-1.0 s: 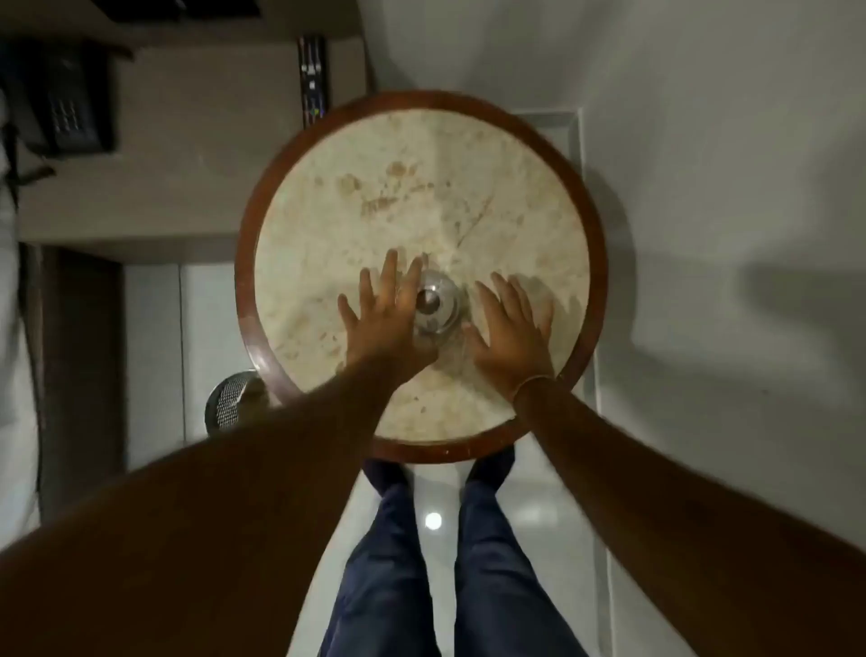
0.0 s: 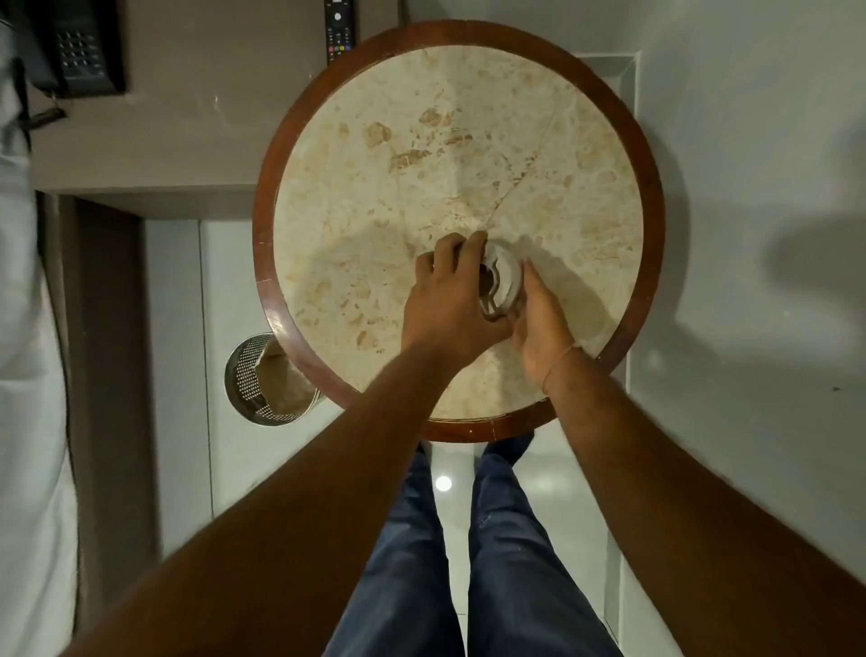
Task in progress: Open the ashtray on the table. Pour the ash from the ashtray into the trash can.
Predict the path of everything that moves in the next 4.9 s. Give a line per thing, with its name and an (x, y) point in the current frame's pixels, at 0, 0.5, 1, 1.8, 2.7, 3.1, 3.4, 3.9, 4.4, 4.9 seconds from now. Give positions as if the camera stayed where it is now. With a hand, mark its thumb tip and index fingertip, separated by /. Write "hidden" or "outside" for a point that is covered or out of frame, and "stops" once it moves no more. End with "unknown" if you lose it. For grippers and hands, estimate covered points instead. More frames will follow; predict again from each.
ring-shaped steel ashtray lid: (486, 279) (496, 307) (379, 305) (215, 422) (180, 537) (169, 527) (177, 522) (183, 502) (187, 487) (190, 488)
round steel ashtray bowl: hidden (516, 306) (501, 311) (314, 324) (209, 408) (208, 394) (234, 395) (242, 400) (225, 403) (202, 397)
left hand: (510, 319)/(474, 233) (526, 352)/(485, 255) (412, 339)/(359, 259) (268, 430)/(182, 394) (212, 516)/(137, 539) (199, 507)/(130, 534) (204, 502)/(139, 527) (209, 483)/(145, 505) (212, 470)/(149, 486) (225, 475)/(156, 481)
right hand: (519, 262)/(488, 266) (525, 277)/(480, 285) (521, 273)/(465, 290) (311, 275)/(277, 311) (185, 424)/(196, 394) (185, 413)/(193, 378) (229, 420)/(224, 377) (230, 423)/(227, 372) (218, 426)/(214, 380) (186, 420)/(182, 369)

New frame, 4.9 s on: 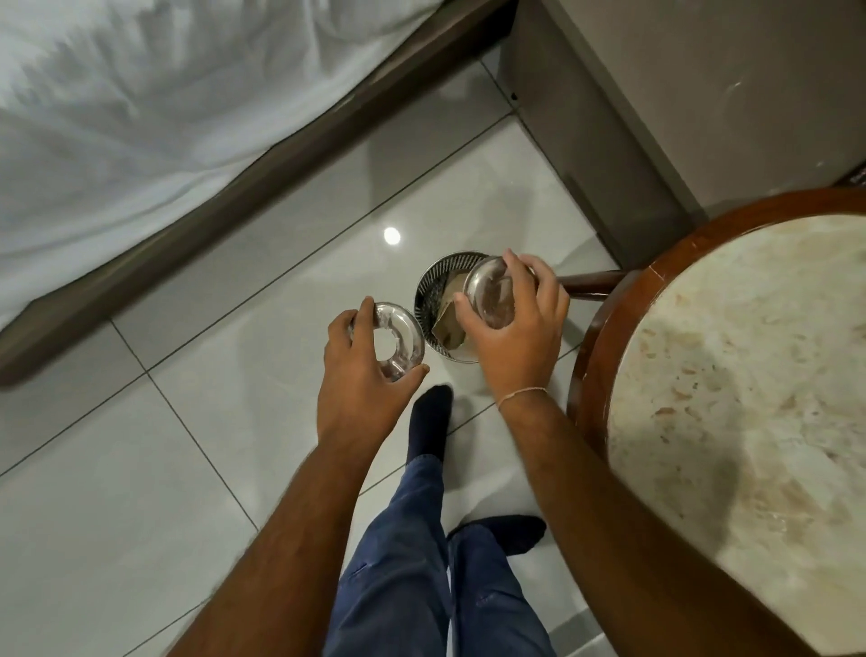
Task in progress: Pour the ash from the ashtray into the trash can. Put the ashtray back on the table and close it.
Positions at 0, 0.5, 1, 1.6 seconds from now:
ring-shaped steel ashtray lid: (387, 341) (425, 330) (588, 375) (825, 523)
round steel ashtray bowl: (497, 291) (508, 318) (586, 374) hidden
left hand: (426, 368)/(366, 300) (475, 362)/(409, 283) (619, 441)/(599, 310) (828, 596)/(865, 474)
right hand: (461, 292)/(511, 251) (537, 289)/(505, 297) (631, 342)/(569, 333) outside/(815, 488)

